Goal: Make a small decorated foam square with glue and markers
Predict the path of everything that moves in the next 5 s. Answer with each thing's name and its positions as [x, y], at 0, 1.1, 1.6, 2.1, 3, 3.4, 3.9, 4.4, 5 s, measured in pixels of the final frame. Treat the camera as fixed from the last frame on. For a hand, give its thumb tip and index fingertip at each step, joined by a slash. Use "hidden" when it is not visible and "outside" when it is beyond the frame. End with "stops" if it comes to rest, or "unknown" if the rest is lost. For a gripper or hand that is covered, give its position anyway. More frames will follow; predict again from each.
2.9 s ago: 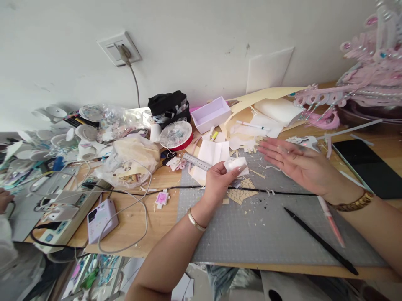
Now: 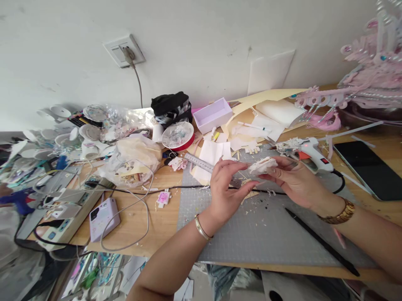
white foam square: [262, 166] [261, 169] [259, 170] [257, 170] [256, 174] stops
left hand: [261, 183]/[248, 167] [249, 177]/[247, 173] [248, 175]/[246, 172] [255, 177]/[252, 171] [251, 179]/[255, 173] stops
right hand: [268, 169]/[266, 162] [264, 173]/[264, 165] [261, 174]/[261, 166] [262, 177]/[259, 169] [265, 175]/[263, 176] [267, 173]/[264, 175] [266, 174]/[265, 174] [264, 175]/[263, 174] [267, 173]/[266, 167]

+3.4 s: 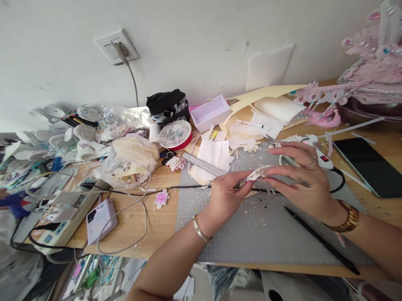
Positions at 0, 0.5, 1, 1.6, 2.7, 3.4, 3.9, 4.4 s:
white foam square: [258, 174] [257, 174] [256, 173] [256, 174] [261, 184] [257, 178] [257, 171] [257, 176]
left hand: [251, 179]/[255, 174] [250, 180]/[254, 173] [251, 179]/[256, 174] [251, 179]/[255, 174] [256, 188]/[264, 184] [260, 183]/[260, 180] [259, 177]/[255, 173] [256, 180]/[253, 173]
right hand: [266, 172]/[263, 175] [265, 173]/[264, 173] [263, 174]/[262, 174] [266, 172]/[265, 166] [272, 174]/[265, 182] [263, 175]/[260, 178] [260, 179]/[253, 160] [267, 174]/[262, 176]

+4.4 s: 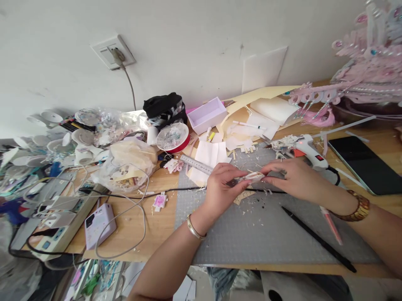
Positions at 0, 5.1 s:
left hand: [253, 181]/[250, 174] [232, 161]/[228, 154]
right hand: [264, 175]/[259, 176] [359, 220]/[386, 254]

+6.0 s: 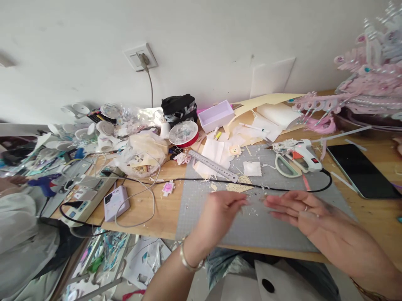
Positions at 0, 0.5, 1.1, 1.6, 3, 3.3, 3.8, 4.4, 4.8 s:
left hand: [244, 198]/[249, 200] [221, 184]/[226, 189] [264, 197]/[257, 200] [230, 174]/[231, 191] [277, 196]/[276, 212] [246, 179]/[250, 204] [245, 184]/[245, 206] [270, 203]/[263, 213] [266, 204]/[258, 216]
right hand: [305, 207]/[286, 195] [297, 187]/[271, 186] [290, 189]/[268, 191] [295, 179]/[264, 185] [269, 192]/[263, 187] [272, 191]/[265, 184] [270, 196]/[258, 188] [264, 201]/[257, 190] [266, 204]/[252, 194]

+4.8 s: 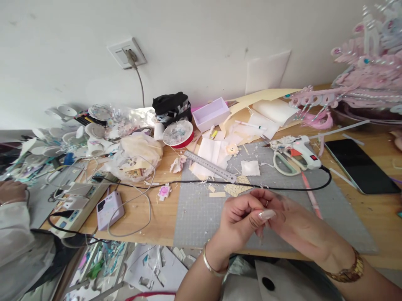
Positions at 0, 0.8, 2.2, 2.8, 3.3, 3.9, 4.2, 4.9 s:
left hand: [267, 210]/[258, 221] [267, 199]/[255, 219] [257, 199]/[243, 204] [269, 205]/[256, 220] [249, 196]/[245, 212] [260, 198]/[260, 211] [260, 202]/[258, 217] [243, 186]/[251, 199]
right hand: [266, 209]/[251, 197] [261, 206]/[258, 187] [262, 203]/[260, 185] [260, 211]/[254, 190] [261, 196]/[252, 193] [259, 198]/[254, 198] [258, 202]/[250, 207] [263, 196]/[253, 198]

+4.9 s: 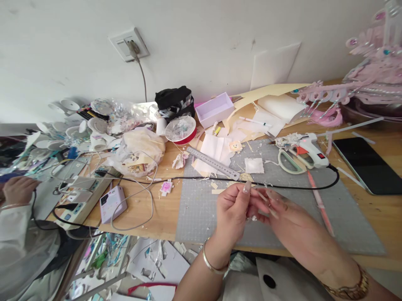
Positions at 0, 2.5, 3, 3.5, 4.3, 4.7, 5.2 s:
pink marker pen: [320, 202] hidden [329, 143] [303, 158] [288, 157] [291, 151] [287, 161]
yellow marker pen: [217, 130] [217, 130] [217, 130] [217, 130] [207, 113] [199, 98] [218, 159]
left hand: [248, 184]/[256, 197] [242, 181]/[246, 175] [244, 186]/[250, 179] [243, 186]/[250, 179] [214, 131]/[213, 129] [201, 98]/[198, 100] [213, 151]/[212, 156]

